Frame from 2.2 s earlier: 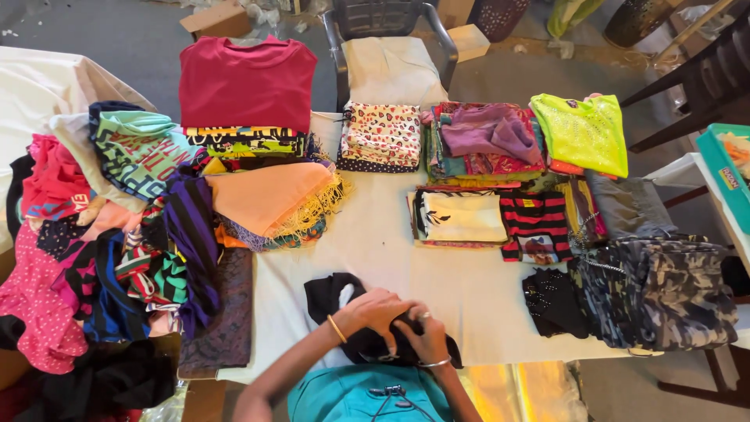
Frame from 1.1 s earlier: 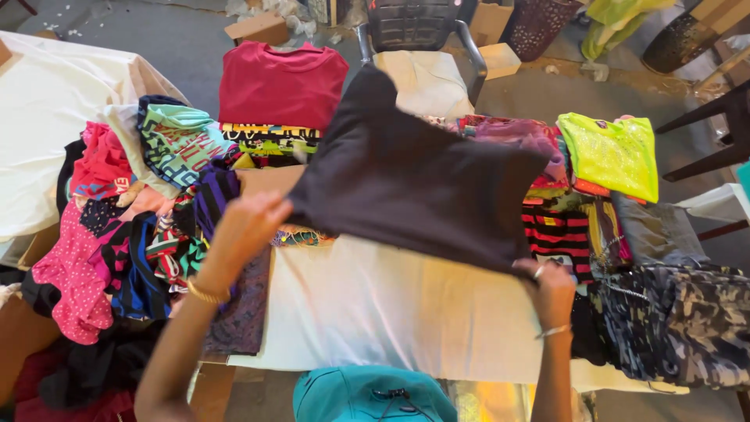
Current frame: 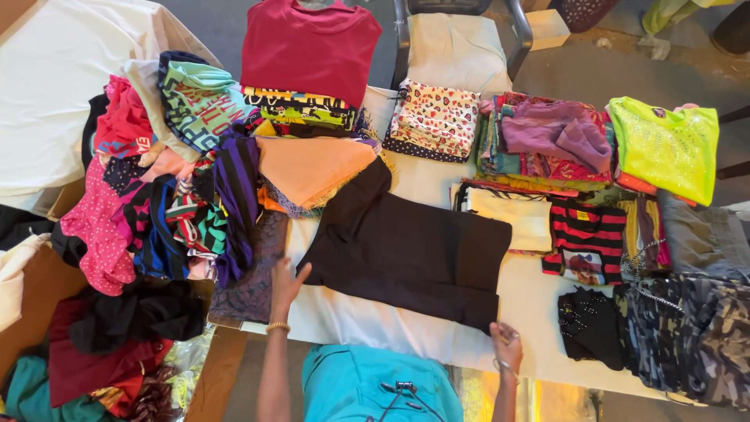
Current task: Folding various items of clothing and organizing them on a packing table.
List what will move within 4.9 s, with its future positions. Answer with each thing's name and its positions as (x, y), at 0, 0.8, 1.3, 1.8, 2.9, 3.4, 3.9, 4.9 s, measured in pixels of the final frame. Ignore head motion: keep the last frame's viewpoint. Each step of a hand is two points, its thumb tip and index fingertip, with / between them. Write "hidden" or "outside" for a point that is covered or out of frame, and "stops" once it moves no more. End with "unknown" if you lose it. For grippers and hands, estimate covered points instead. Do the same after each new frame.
black Gucci T-shirt: (404, 252) (402, 280) (412, 293) (407, 289) (414, 291) (409, 293) (405, 291) (410, 280)
left hand: (309, 266)/(288, 256) (284, 304)/(284, 305) (344, 234)/(349, 226) (388, 192)/(392, 185) (346, 254)/(336, 251) (325, 222)/(315, 216) (325, 220)/(323, 216) (373, 290)/(363, 264)
right hand: (493, 324)/(504, 322) (507, 365)/(519, 359) (526, 306)/(534, 297) (497, 260)/(507, 238) (520, 300)/(523, 293) (516, 269)/(523, 277) (496, 277)/(507, 269) (502, 319)/(529, 328)

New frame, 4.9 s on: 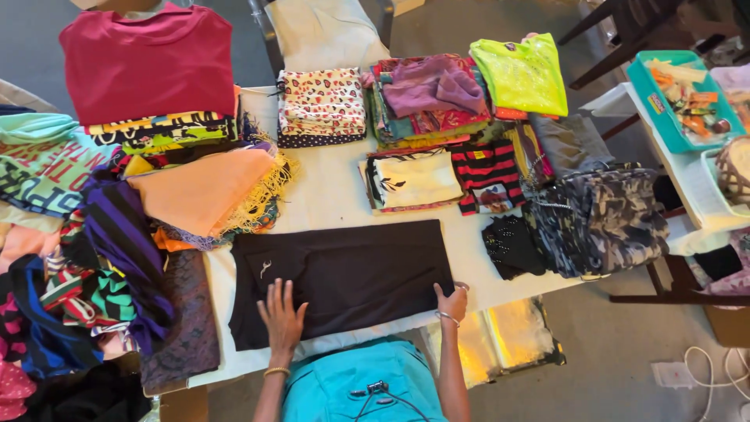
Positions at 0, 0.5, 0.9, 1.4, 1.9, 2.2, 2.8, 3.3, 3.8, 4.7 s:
black Gucci T-shirt: (342, 279) (333, 280) (317, 291) (325, 290) (287, 290) (274, 286) (282, 287) (287, 285) (301, 201) (323, 238)
left hand: (307, 302)/(288, 280) (390, 264)/(396, 254) (426, 246)/(430, 245) (414, 256)/(418, 256) (266, 256)/(267, 256) (235, 258)/(235, 259) (287, 273)/(301, 260) (334, 257)/(330, 259) (279, 159)/(278, 160) (277, 271)/(256, 263)
right hand: (437, 283)/(462, 282) (424, 282)/(449, 276) (414, 295)/(436, 285) (417, 304)/(424, 299) (273, 316)/(285, 296) (245, 326)/(255, 314) (327, 295)/(356, 283) (321, 304)/(328, 293) (338, 193)/(343, 181) (365, 271)/(382, 264)

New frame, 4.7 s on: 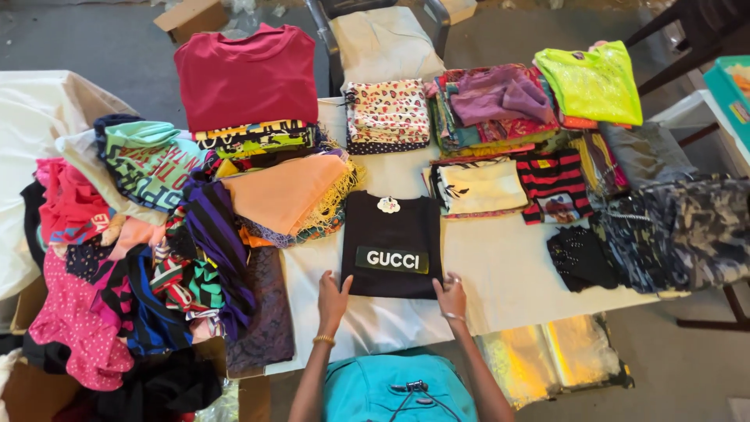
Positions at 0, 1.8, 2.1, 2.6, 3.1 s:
black Gucci T-shirt: (391, 245) (556, 254) (665, 100) (616, 60) (596, 75)
left hand: (350, 277)/(330, 269) (477, 260)/(472, 258) (610, 89)/(606, 85) (579, 103)/(560, 92) (576, 161)/(574, 149)
right hand: (433, 280)/(449, 273) (644, 253)/(621, 248) (734, 77)/(719, 84) (652, 96)/(652, 98) (647, 106)/(662, 100)

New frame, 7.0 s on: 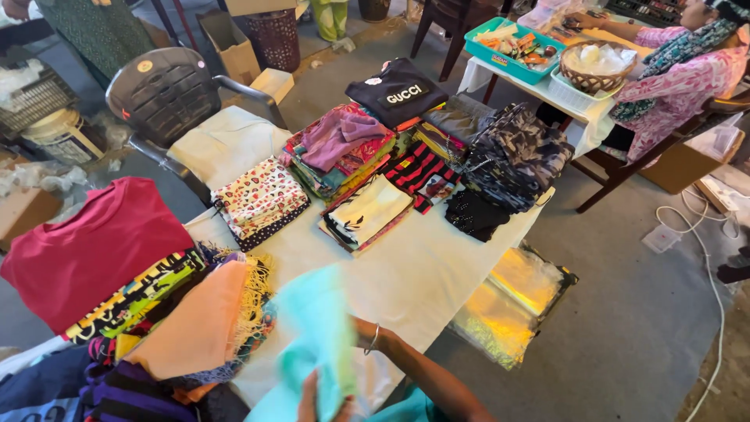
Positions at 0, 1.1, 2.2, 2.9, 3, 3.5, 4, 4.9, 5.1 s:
mint green printed T-shirt: (314, 346) (405, 220) (329, 288) (337, 305) (339, 304) (339, 315) (385, 316) (522, 280) (380, 289)
left hand: outside/(341, 394) (401, 219)/(393, 194) (354, 402)/(354, 405) (338, 387)/(325, 395) (335, 410)/(323, 414) (336, 334)/(325, 318) (303, 264)/(289, 256) (230, 268)/(211, 252) (245, 247)/(224, 224)
right hand: (340, 307)/(332, 302) (442, 128)/(437, 121) (442, 303)/(445, 287) (411, 301)/(416, 292) (422, 292)/(428, 289) (415, 301)/(414, 297) (469, 304)/(463, 283) (553, 221)/(545, 207) (459, 171)/(459, 166)

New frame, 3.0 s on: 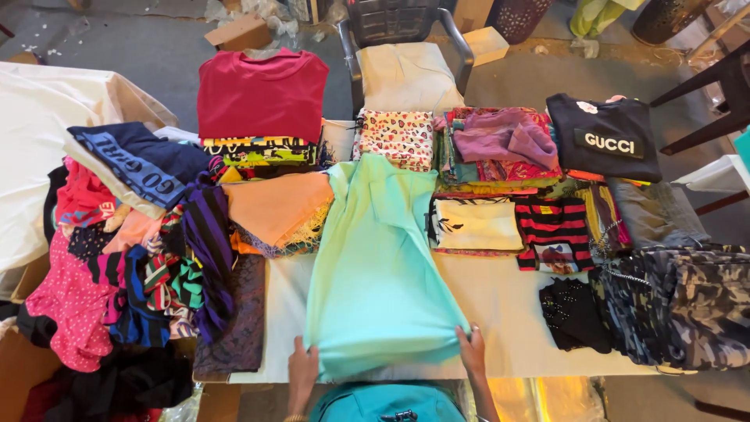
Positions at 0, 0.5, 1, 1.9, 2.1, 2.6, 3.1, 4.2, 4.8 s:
mint green printed T-shirt: (381, 272) (373, 280) (405, 318) (556, 413) (419, 294) (398, 270) (405, 282) (409, 269) (407, 272)
left hand: (314, 344)/(305, 338) (359, 294)/(360, 275) (376, 222)/(371, 207) (322, 181)/(318, 158) (344, 173)/(344, 144) (314, 304)/(279, 295) (327, 349)/(304, 346) (298, 306)/(280, 302) (323, 302)/(301, 305)
right hand: (453, 325)/(461, 327) (441, 328)/(443, 324) (484, 381)/(495, 360) (649, 398)/(653, 376) (588, 259)/(592, 253) (505, 323)/(524, 325) (530, 353)/(537, 361) (532, 338)/(542, 340) (515, 326)/(514, 339)

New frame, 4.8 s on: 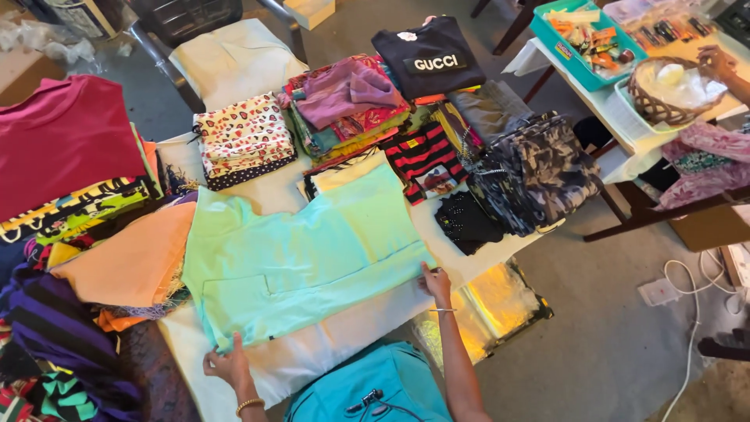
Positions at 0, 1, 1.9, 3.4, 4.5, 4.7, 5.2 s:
mint green printed T-shirt: (307, 260) (311, 263) (322, 290) (318, 294) (328, 299) (326, 285) (308, 261)
left hand: (232, 330)/(211, 344) (224, 355)/(217, 352) (220, 313)/(216, 295) (217, 296)/(218, 295) (217, 297)/(211, 293) (211, 280)/(208, 274) (215, 325)/(191, 320)
right hand: (421, 262)/(426, 273) (425, 261)/(429, 262) (419, 232)/(428, 218) (404, 220)/(403, 211) (408, 228)/(413, 222) (411, 208)/(416, 200) (417, 221)/(436, 213)

